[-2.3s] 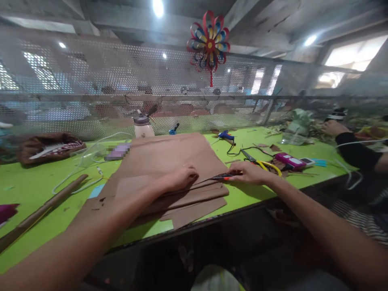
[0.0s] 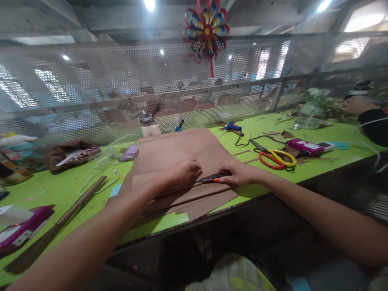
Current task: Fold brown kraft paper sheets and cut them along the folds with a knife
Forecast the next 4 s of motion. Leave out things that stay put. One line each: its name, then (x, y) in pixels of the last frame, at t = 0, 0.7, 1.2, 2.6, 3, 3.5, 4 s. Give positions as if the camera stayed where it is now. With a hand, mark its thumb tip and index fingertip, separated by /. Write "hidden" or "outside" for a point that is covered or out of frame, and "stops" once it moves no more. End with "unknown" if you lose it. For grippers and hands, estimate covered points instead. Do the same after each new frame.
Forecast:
red utility knife: (215, 177) (210, 179) (211, 180) (204, 183) (199, 185) (196, 189) (191, 190)
left hand: (200, 173)/(202, 176) (178, 182)/(185, 181) (178, 183)/(184, 181) (170, 185)/(174, 185) (167, 188)/(173, 186) stops
right hand: (219, 181)/(220, 179) (216, 181)/(217, 180) (216, 182)/(218, 182) (211, 186)/(211, 184) (203, 188)/(203, 186) (201, 192)/(203, 191) (196, 194)/(197, 193)

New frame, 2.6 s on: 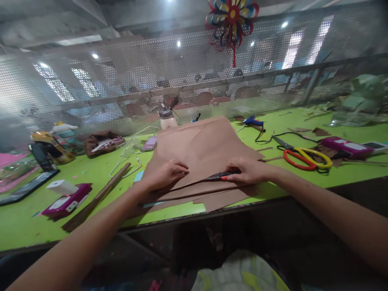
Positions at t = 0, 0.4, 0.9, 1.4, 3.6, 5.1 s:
red utility knife: (221, 175) (213, 178) (208, 182) (204, 183) (175, 198) (229, 138)
left hand: (187, 174)/(190, 174) (184, 176)/(190, 175) (184, 177)/(189, 176) (184, 177)/(190, 175) (183, 177)/(190, 175) (182, 181)/(182, 171)
right hand: (227, 179)/(227, 177) (220, 180)/(219, 178) (218, 183)/(219, 182) (212, 185)/(212, 184) (189, 195)/(195, 198) (231, 140)/(231, 136)

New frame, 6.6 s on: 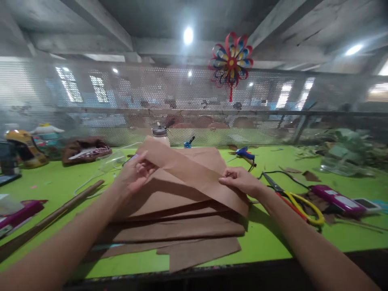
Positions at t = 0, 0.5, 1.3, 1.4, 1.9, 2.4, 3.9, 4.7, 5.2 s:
brown kraft paper strip: (189, 171) (192, 190) (182, 193) (181, 195) (184, 199) (182, 199) (180, 200) (181, 196) (182, 195)
right hand: (219, 182)/(225, 183) (214, 191)/(205, 184) (186, 183)/(184, 172) (185, 186)/(184, 177) (186, 185)/(189, 177) (191, 178)/(195, 183) (184, 194)/(191, 200) (185, 193)/(185, 191) (187, 191)/(185, 184)

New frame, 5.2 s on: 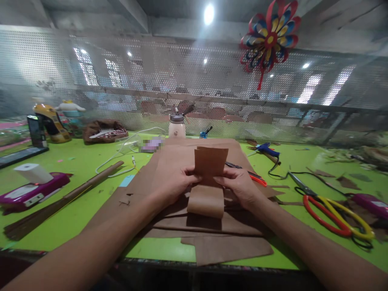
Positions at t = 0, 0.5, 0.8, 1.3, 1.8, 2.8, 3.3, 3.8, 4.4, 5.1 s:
right hand: (215, 180)/(210, 173) (224, 177)/(215, 175) (227, 171)/(219, 169) (228, 171)/(217, 170) (227, 172)/(218, 171) (217, 174)/(216, 173) (221, 175)/(216, 172) (225, 174)/(215, 172) (217, 173)/(214, 172) (218, 171)/(215, 163)

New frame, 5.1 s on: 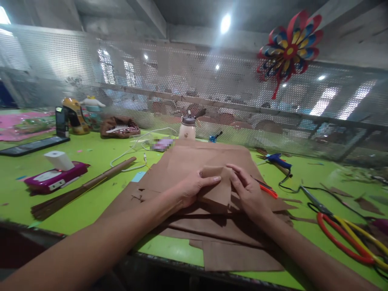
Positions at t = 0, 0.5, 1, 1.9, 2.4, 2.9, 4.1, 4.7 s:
brown kraft paper strip: (216, 187) (215, 185) (217, 188) (219, 187) (219, 186) (220, 190) (224, 177) (222, 174)
left hand: (222, 179)/(223, 172) (221, 177)/(222, 170) (225, 183)/(222, 174) (217, 170)/(221, 175) (217, 175)/(220, 173) (221, 178)/(222, 177) (220, 176)/(216, 171) (221, 174)/(221, 168)
right hand: (232, 175)/(227, 167) (228, 180)/(224, 167) (229, 175)/(225, 179) (232, 175)/(229, 178) (233, 173)/(229, 179) (230, 177)/(228, 183) (236, 170)/(232, 169) (236, 170)/(233, 177)

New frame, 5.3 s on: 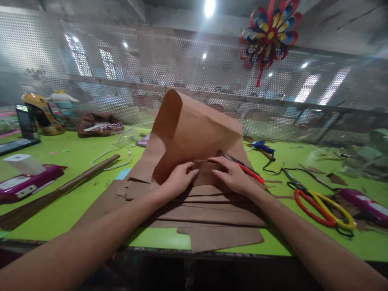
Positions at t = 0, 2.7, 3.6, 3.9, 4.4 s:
left hand: (200, 171)/(201, 172) (202, 169)/(199, 171) (196, 162)/(187, 166) (196, 162)/(189, 167) (202, 168)/(190, 174)
right hand: (215, 171)/(208, 160) (213, 172)/(216, 176) (210, 171)/(215, 178) (210, 171)/(214, 179) (215, 161)/(218, 174)

